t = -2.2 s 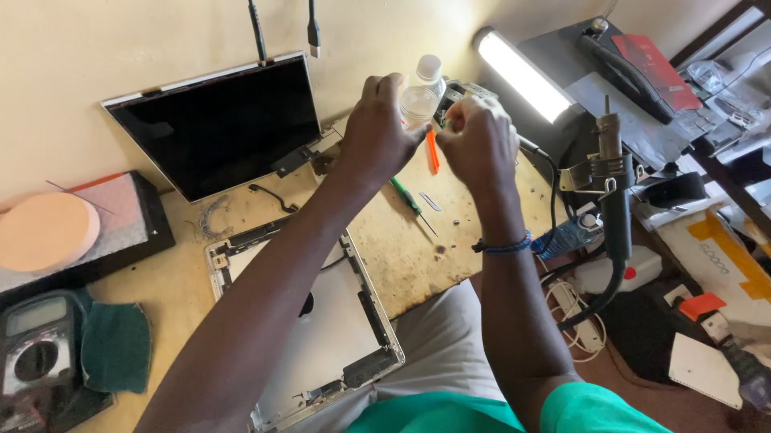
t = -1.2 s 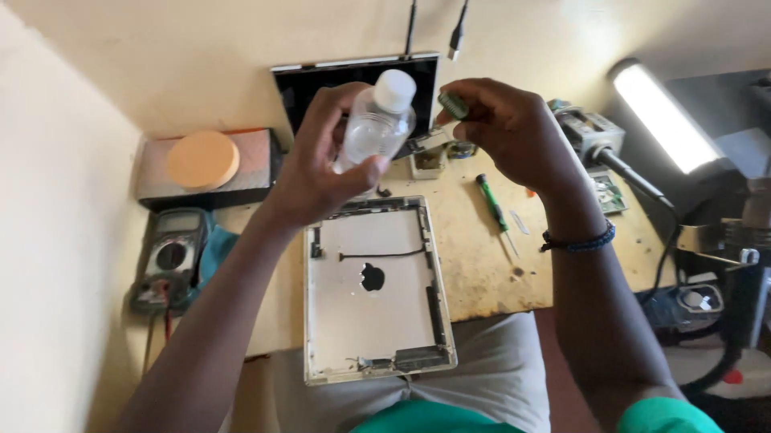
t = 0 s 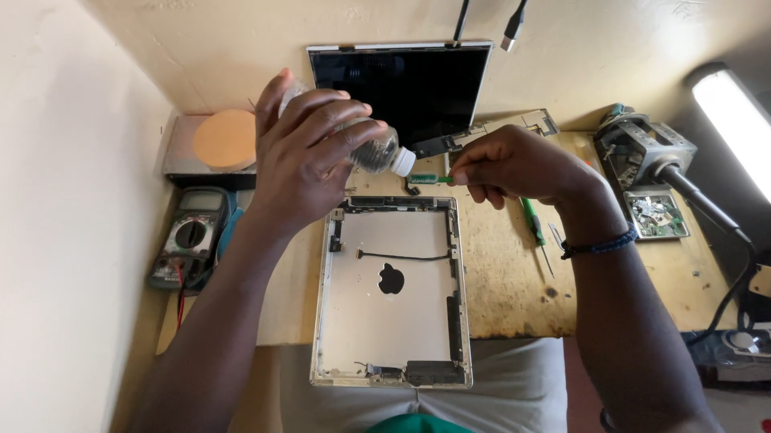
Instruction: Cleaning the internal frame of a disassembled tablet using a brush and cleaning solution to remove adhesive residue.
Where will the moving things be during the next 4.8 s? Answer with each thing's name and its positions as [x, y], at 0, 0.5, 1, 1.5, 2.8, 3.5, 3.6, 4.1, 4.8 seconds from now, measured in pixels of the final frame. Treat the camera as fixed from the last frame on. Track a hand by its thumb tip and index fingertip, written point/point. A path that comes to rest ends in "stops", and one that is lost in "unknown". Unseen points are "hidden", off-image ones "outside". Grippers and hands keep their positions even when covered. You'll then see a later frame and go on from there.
clear plastic bottle with white cap: [347, 130] [342, 131] [339, 127] [340, 125] [327, 136] [311, 159] [315, 162] [316, 153] [351, 195]
green toothbrush: [453, 180] [448, 185] [445, 189] [450, 189] [447, 183] [449, 189] [450, 189] [501, 142] [570, 98]
silver tablet back housing: [392, 289] [392, 289] [392, 289] [392, 289] [392, 289] [395, 288] [398, 291] [439, 272] [468, 232]
left hand: [352, 138]/[380, 125] [357, 124]/[380, 135] [363, 125]/[383, 139] [364, 126]/[384, 139] [341, 158]/[313, 81] [328, 164]/[322, 125] [335, 167]/[328, 129] [331, 160]/[316, 121] [354, 218]/[359, 173]
right hand: [457, 177]/[450, 188] [450, 184]/[453, 197] [450, 187]/[451, 201] [454, 186]/[455, 200] [454, 185]/[441, 182] [453, 211]/[451, 203] [457, 211]/[457, 206] [493, 185]/[491, 178] [541, 131]/[538, 116]

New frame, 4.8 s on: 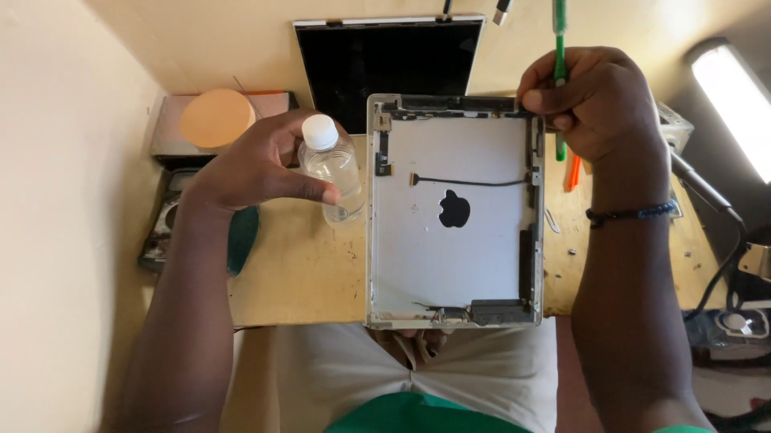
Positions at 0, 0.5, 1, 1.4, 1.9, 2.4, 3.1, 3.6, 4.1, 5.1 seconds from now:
clear plastic bottle with white cap: [331, 172] [329, 185] [325, 203] [319, 189] stops
green toothbrush: [560, 72] [586, 61] [617, 42] [621, 38] [585, 45] [584, 61] [584, 61] [611, 39] [625, 37] [680, 32]
silver tablet back housing: [455, 212] [464, 178] [488, 145] [496, 130] [494, 138] [449, 163] [440, 174] [445, 142] [452, 133] [466, 109]
left hand: [338, 197]/[344, 151] [328, 218]/[344, 162] [312, 228]/[348, 173] [294, 137]/[323, 95] [372, 99]/[335, 85] [370, 114]/[369, 103] [359, 158]/[369, 151] [352, 138]/[381, 123] [378, 101]/[371, 58] [401, 95]/[412, 55]
right hand: [530, 108]/[528, 92] [556, 86]/[556, 66] [580, 66]/[583, 54] [581, 57]/[590, 50] [554, 78]/[550, 75] [549, 84]/[548, 81] [546, 82]/[547, 79] [565, 61]/[575, 43] [574, 47]/[589, 36] [636, 14]/[639, 13]

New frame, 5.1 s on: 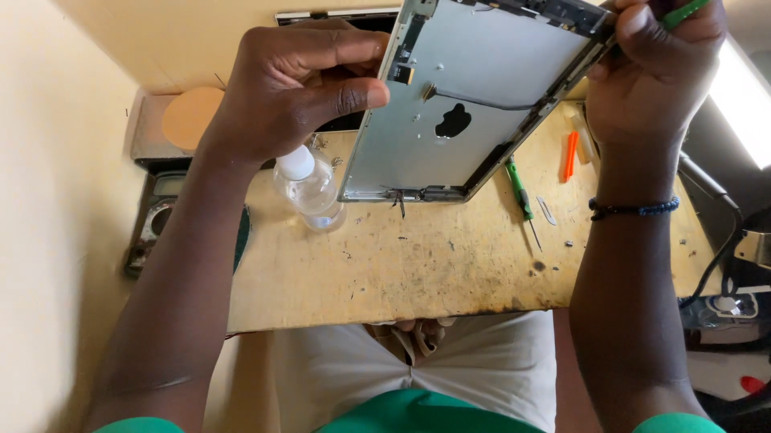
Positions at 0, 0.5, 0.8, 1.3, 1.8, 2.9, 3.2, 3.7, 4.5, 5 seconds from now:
green toothbrush: [675, 18] [653, 31] [655, 27] [666, 34] [652, 45] [639, 18] [635, 9] outside [459, 90] [479, 109]
silver tablet back housing: [458, 106] [465, 108] [465, 93] [489, 123] [487, 157] [464, 126] [454, 114] [467, 162] [452, 207] [452, 213]
left hand: [389, 91]/[400, 49] [363, 122]/[390, 84] [322, 200]/[378, 156] [330, 193]/[378, 141] [337, 184]/[384, 138] [395, 136]/[446, 38] [407, 68]/[404, 102] [398, 111]/[412, 131] [392, 124]/[409, 135] [417, 162]/[412, 133]
right hand: [630, 1]/outside [600, 39]/[590, 9] [604, 27]/[592, 8] [620, 45]/[622, 26] [605, 75]/[597, 48] unknown

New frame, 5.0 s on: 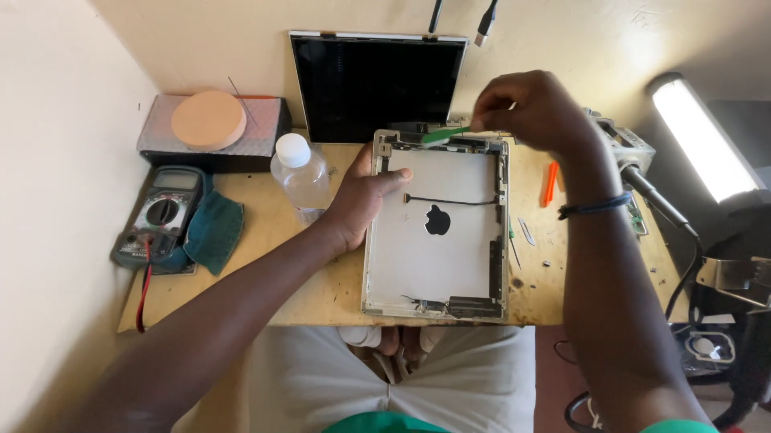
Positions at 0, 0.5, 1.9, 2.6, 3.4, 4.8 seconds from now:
green toothbrush: [467, 130] [461, 134] [498, 137] [488, 134] [422, 148] [425, 146]
silver tablet back housing: [437, 224] [438, 234] [440, 238] [442, 242] stops
left hand: [407, 172]/[405, 147] [409, 183]/[406, 146] [406, 189]/[405, 148] [407, 189]/[405, 146] [414, 201]/[406, 155] [413, 192]/[413, 156]
right hand: [479, 120]/[476, 120] [459, 125]/[464, 126] [500, 129]/[502, 124] [487, 117]/[490, 117] [432, 139]/[426, 138] [433, 122]/[433, 132]

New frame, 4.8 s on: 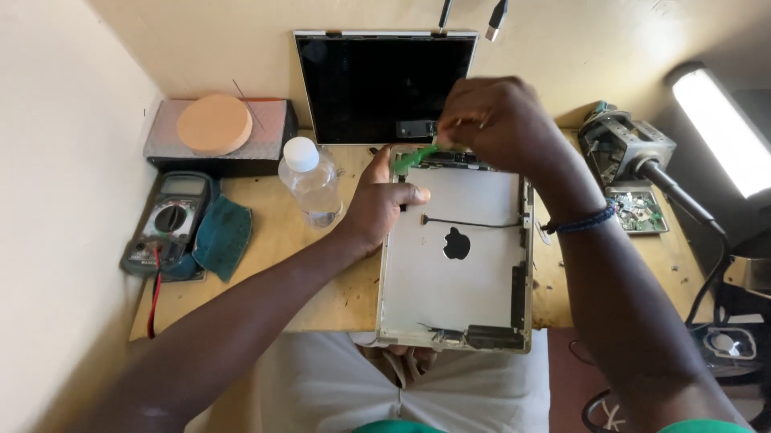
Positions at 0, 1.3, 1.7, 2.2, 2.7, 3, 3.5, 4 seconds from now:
green toothbrush: [434, 148] [525, 101] [512, 91] [474, 131] [447, 160] [442, 158] [452, 127] [465, 129]
silver tablet back housing: [457, 248] [466, 217] [488, 208] [480, 211] [485, 220] [488, 222] [484, 217] [482, 219]
left hand: [422, 196]/[421, 158] [409, 182]/[396, 140] [415, 165]/[441, 160] [418, 217]/[430, 174] [433, 225]/[438, 162] [437, 225]/[430, 161] [432, 225]/[438, 168] [433, 222]/[435, 159]
right hand: [441, 123]/[441, 133] [515, 131]/[513, 129] [504, 119]/[496, 105] [484, 125]/[479, 121] [457, 132]/[455, 140] [454, 142]/[447, 139] [451, 122]/[457, 132] [466, 117]/[467, 115]

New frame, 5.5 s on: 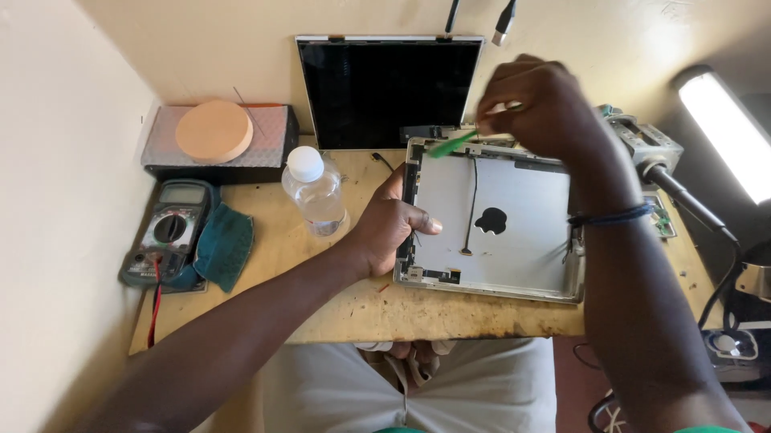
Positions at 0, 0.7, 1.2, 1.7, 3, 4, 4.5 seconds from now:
green toothbrush: [472, 135] [479, 138] [459, 136] [460, 127] [471, 108] [471, 119] [471, 122]
left hand: [435, 228]/[437, 165] [433, 229]/[432, 164] [434, 226]/[431, 161] [431, 225]/[432, 165] [444, 185]/[438, 169] [415, 155]/[418, 176] [420, 157]/[419, 181]
right hand: [478, 118]/[481, 124] [488, 117]/[489, 124] [473, 110]/[471, 121] [471, 108]/[469, 120] [473, 114]/[470, 104] [463, 146]/[456, 132] [464, 147]/[458, 134]

